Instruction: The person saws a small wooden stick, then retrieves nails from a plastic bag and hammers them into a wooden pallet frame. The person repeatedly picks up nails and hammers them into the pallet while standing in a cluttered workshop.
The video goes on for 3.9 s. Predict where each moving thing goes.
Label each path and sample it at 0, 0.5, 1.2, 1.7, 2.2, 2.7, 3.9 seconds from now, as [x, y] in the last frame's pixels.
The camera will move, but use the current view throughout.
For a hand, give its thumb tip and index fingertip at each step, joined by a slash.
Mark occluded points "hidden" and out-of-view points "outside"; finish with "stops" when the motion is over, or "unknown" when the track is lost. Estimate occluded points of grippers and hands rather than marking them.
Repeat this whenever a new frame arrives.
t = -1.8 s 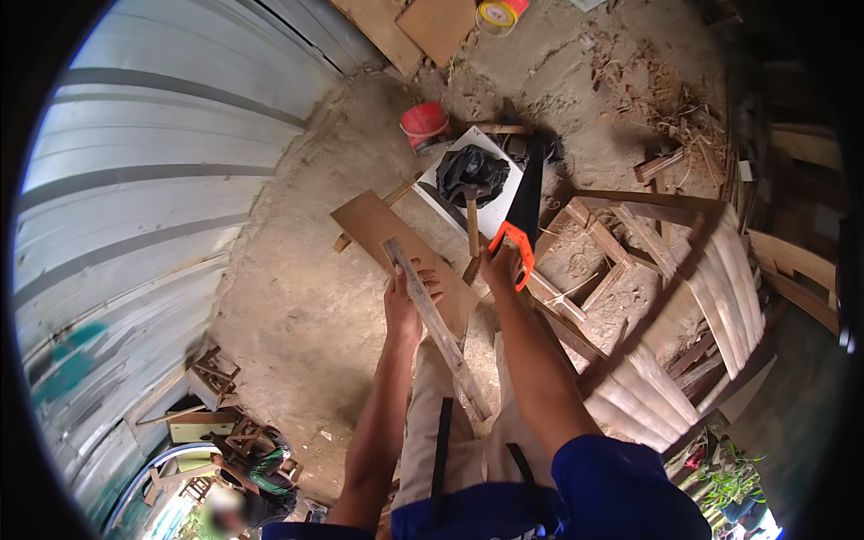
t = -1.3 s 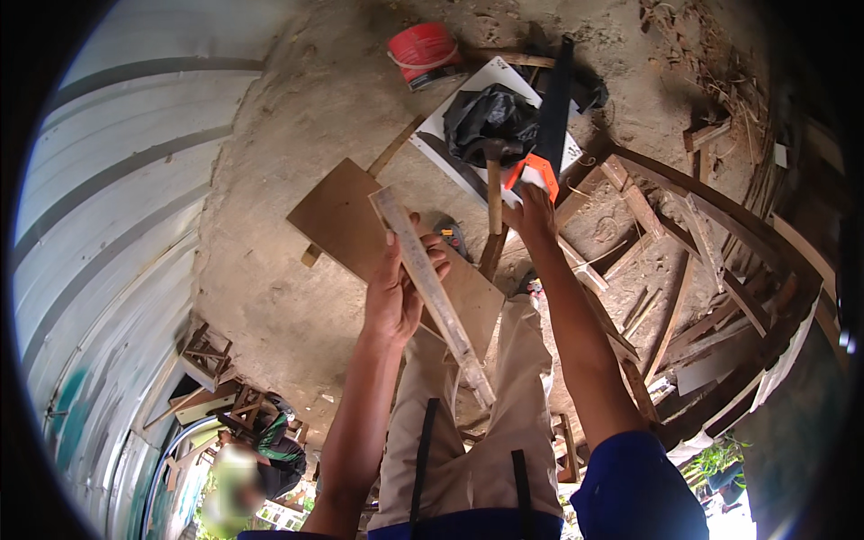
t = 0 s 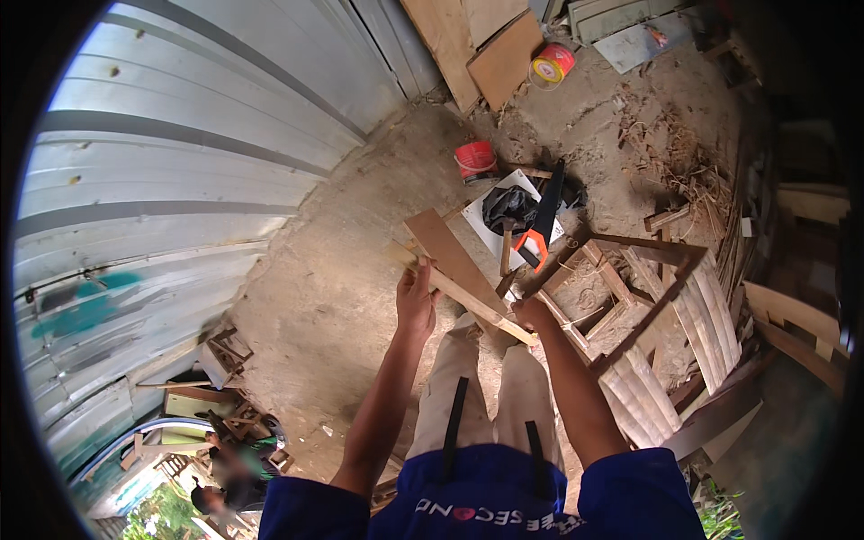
flat bamboo stick: [466, 298] [534, 383] [669, 420] [687, 427] [689, 446] [679, 459] [665, 455]
machete with wooden handle: [514, 288] [615, 322] [662, 369] [707, 376] [636, 393] [643, 360] [622, 350]
left hand: [421, 262]/[429, 258] [375, 377]/[455, 364] [634, 453]/[665, 408] [674, 436]/[679, 412] [663, 475]/[664, 446] [649, 503]/[649, 483] [625, 506]/[627, 489]
right hand: [511, 307]/[517, 308] [581, 412]/[583, 393] [631, 429]/[634, 421] [655, 449]/[657, 436] [626, 454]/[636, 435] [640, 400]/[646, 391] [639, 379]/[642, 372]

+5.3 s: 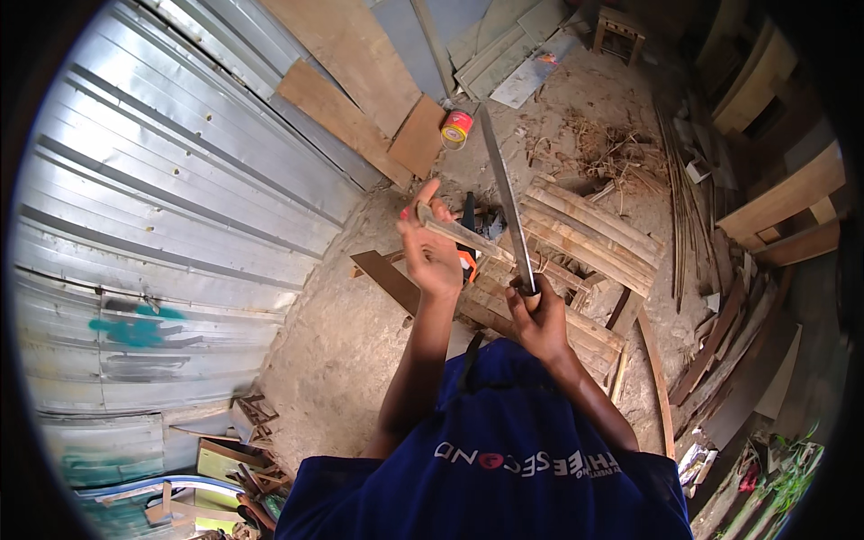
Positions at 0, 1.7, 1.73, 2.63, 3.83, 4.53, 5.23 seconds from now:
flat bamboo stick: [463, 235] [523, 243] [521, 237] [518, 214] [500, 221] [508, 245] [506, 255]
machete with wooden handle: [510, 209] [553, 188] [558, 178] [540, 127] [554, 169] [520, 178] [496, 191]
left hand: [398, 222]/[426, 183] [513, 240]/[517, 229] [512, 235]/[515, 224] [521, 218]/[514, 190] [509, 192]/[486, 166] [496, 239]/[491, 225] [500, 261]/[496, 238]
right hand: [509, 291]/[514, 286] [534, 294]/[542, 282] [536, 290]/[544, 280] [531, 209]/[544, 209] [536, 252]/[539, 245] [525, 282]/[531, 271] [520, 298]/[527, 285]

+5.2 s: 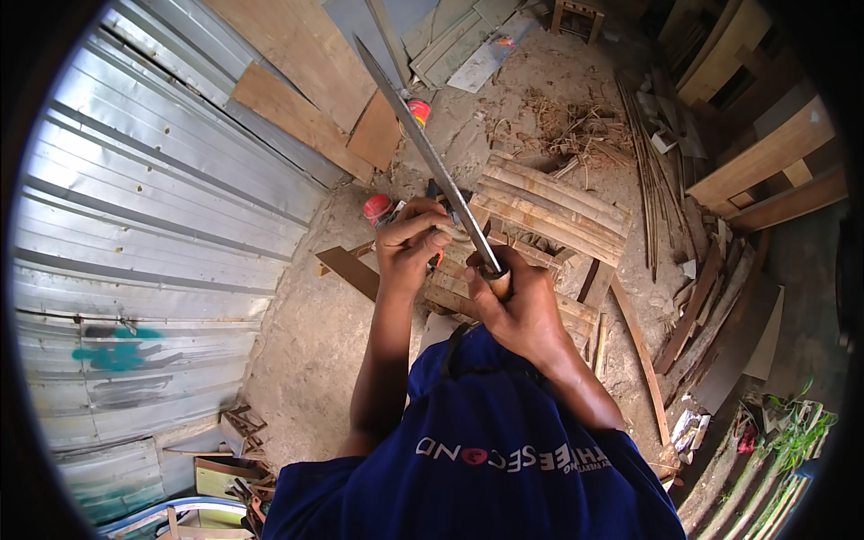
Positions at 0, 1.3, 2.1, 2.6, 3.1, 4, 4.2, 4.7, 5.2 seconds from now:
flat bamboo stick: [456, 234] [466, 222] [470, 221] [465, 227] [462, 211] [462, 210] [461, 208] [444, 214] [444, 232]
machete with wooden handle: [439, 169] [454, 138] [462, 142] [449, 133] [457, 124] [457, 134] [445, 136] [417, 161] [448, 222]
left hand: [451, 240]/[445, 217] [451, 225]/[444, 208] [461, 226]/[453, 209] [454, 224]/[447, 209] [456, 189]/[451, 171] [452, 204]/[451, 193] [450, 209]/[448, 196] [421, 214]/[420, 202] [395, 231]/[391, 219]
right hand: [473, 276]/[481, 262] [478, 256]/[486, 247] [482, 256]/[494, 242] [480, 259]/[490, 244] [485, 219]/[491, 211] [480, 236]/[488, 228] [476, 243]/[485, 235] [461, 257]/[472, 239] [468, 275]/[481, 271]

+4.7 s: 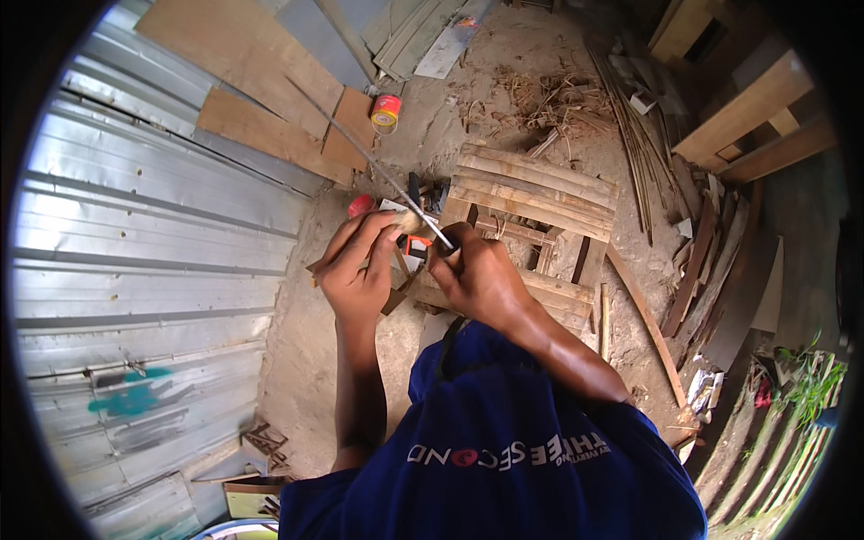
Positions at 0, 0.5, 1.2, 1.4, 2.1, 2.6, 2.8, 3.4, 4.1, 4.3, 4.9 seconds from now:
flat bamboo stick: [413, 224] [417, 241] [403, 247] [403, 244] [411, 249] [418, 250] [414, 257] [394, 257] [393, 254] [396, 258] [397, 270]
machete with wooden handle: [379, 170] [426, 221] [463, 254] [462, 256] [349, 228] [334, 229] [410, 231] [442, 245] [367, 257] [352, 255] [374, 253]
left hand: [390, 228]/[386, 216] [367, 248]/[360, 237] [339, 261]/[336, 249] [344, 258]/[334, 243] [350, 264]/[342, 249] [363, 272]/[358, 266] [367, 278]/[358, 273] [326, 280]/[328, 269] [329, 270]/[322, 249] [343, 278]/[332, 257] [349, 302]/[336, 280]
right hand: [439, 263]/[449, 241] [455, 273]/[468, 267] [483, 300]/[492, 295] [479, 300]/[489, 293] [418, 316]/[425, 298] [420, 318]/[431, 301] [438, 299]/[447, 286] [468, 290]/[478, 289] [432, 327]/[436, 311] [429, 333]/[430, 316] [434, 321]/[439, 305]

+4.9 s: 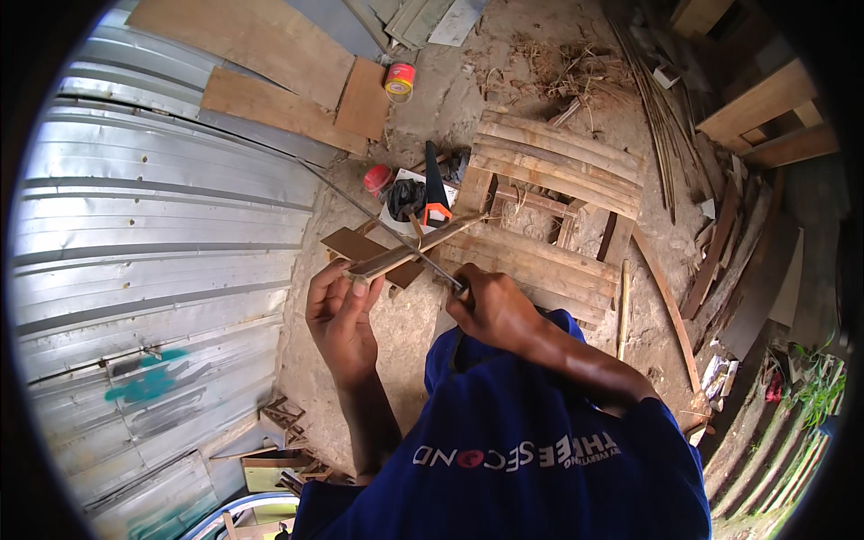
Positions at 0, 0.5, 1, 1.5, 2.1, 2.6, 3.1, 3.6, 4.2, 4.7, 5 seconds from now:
flat bamboo stick: [413, 248] [404, 252] [397, 220] [392, 188] [423, 189] [446, 176] [446, 173] [439, 176] [434, 180] stops
machete with wooden handle: [389, 229] [464, 220] [490, 212] [463, 200] [448, 184] [487, 175] [489, 136] [513, 178] [488, 185] [479, 210] [480, 217]
left hand: [361, 285]/[348, 261] [342, 289]/[328, 267] [316, 237]/[309, 235] [332, 175]/[322, 156] [365, 187]/[352, 173] [415, 152]/[405, 134] [420, 141]/[408, 123] [409, 151]/[398, 135] [403, 161]/[390, 146] [397, 161]/[386, 146] [393, 166]/[383, 150]
right hand: [454, 301]/[459, 284] [485, 275]/[494, 267] [507, 253]/[522, 252] [492, 256]/[503, 256] [474, 251]/[485, 244] [503, 247]/[510, 241] [497, 224]/[505, 221] [509, 255]/[512, 256] [502, 269]/[509, 269] stops

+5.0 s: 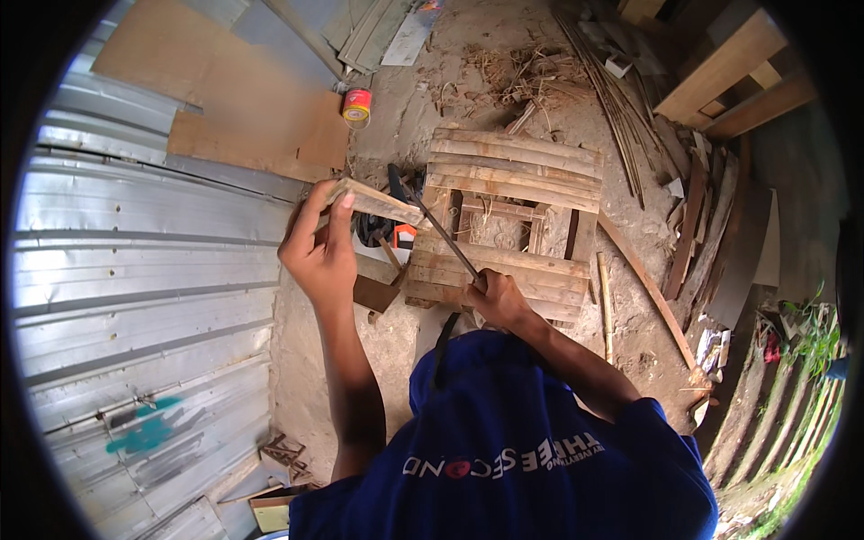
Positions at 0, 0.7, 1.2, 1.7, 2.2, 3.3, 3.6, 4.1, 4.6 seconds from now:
flat bamboo stick: [381, 204] [380, 215] [376, 226] [371, 224] [369, 240] [370, 252] [369, 240] [362, 233] [358, 215]
machete with wooden handle: [443, 234] [450, 252] [453, 259] [436, 251] [396, 246] [454, 255] [452, 249] [454, 252] [428, 246]
left hand: [344, 197]/[333, 184] [326, 219]/[317, 206] [311, 238]/[301, 222] [297, 237]/[287, 221] [297, 260]/[296, 247] [314, 270]/[307, 258] [318, 255]/[311, 243] [297, 244]/[291, 231] [283, 218]/[276, 207]
right hand: [465, 285]/[475, 281] [474, 300]/[481, 299] [471, 306]/[476, 295] [470, 300]/[479, 298] [451, 305]/[461, 296] [494, 323]/[496, 314] [492, 316]/[496, 307] [477, 303]/[485, 291] [472, 305]/[479, 300]

